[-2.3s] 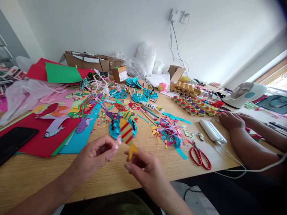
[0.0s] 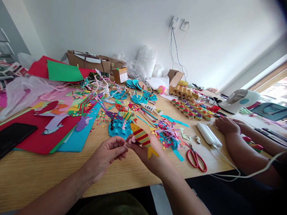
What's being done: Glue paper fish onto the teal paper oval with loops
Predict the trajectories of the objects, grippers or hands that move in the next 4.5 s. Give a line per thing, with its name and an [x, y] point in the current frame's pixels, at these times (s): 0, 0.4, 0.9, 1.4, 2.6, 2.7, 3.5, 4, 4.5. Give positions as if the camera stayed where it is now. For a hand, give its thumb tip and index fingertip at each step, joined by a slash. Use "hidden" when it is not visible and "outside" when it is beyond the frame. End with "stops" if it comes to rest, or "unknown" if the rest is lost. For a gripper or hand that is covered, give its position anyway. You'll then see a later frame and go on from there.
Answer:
yellow paper fish with red stripes and pink coil: [141, 136] [135, 133] [134, 124] [127, 126] [130, 122] [126, 124] [123, 127] stops
left hand: [128, 147]/[126, 146] [128, 146]/[127, 146] [128, 142]/[125, 143] [127, 145]/[127, 141] [118, 137]/[120, 137] [114, 139]/[118, 141] [116, 141]/[124, 140] [117, 142]/[125, 140] [115, 142]/[126, 140]
right hand: [129, 143]/[130, 147] [125, 143]/[127, 146] [124, 139]/[126, 138] [123, 139]/[123, 141] [126, 133]/[124, 132] [125, 134]/[122, 133] [124, 135]/[122, 135] [124, 135]/[123, 137] [124, 134]/[122, 137]

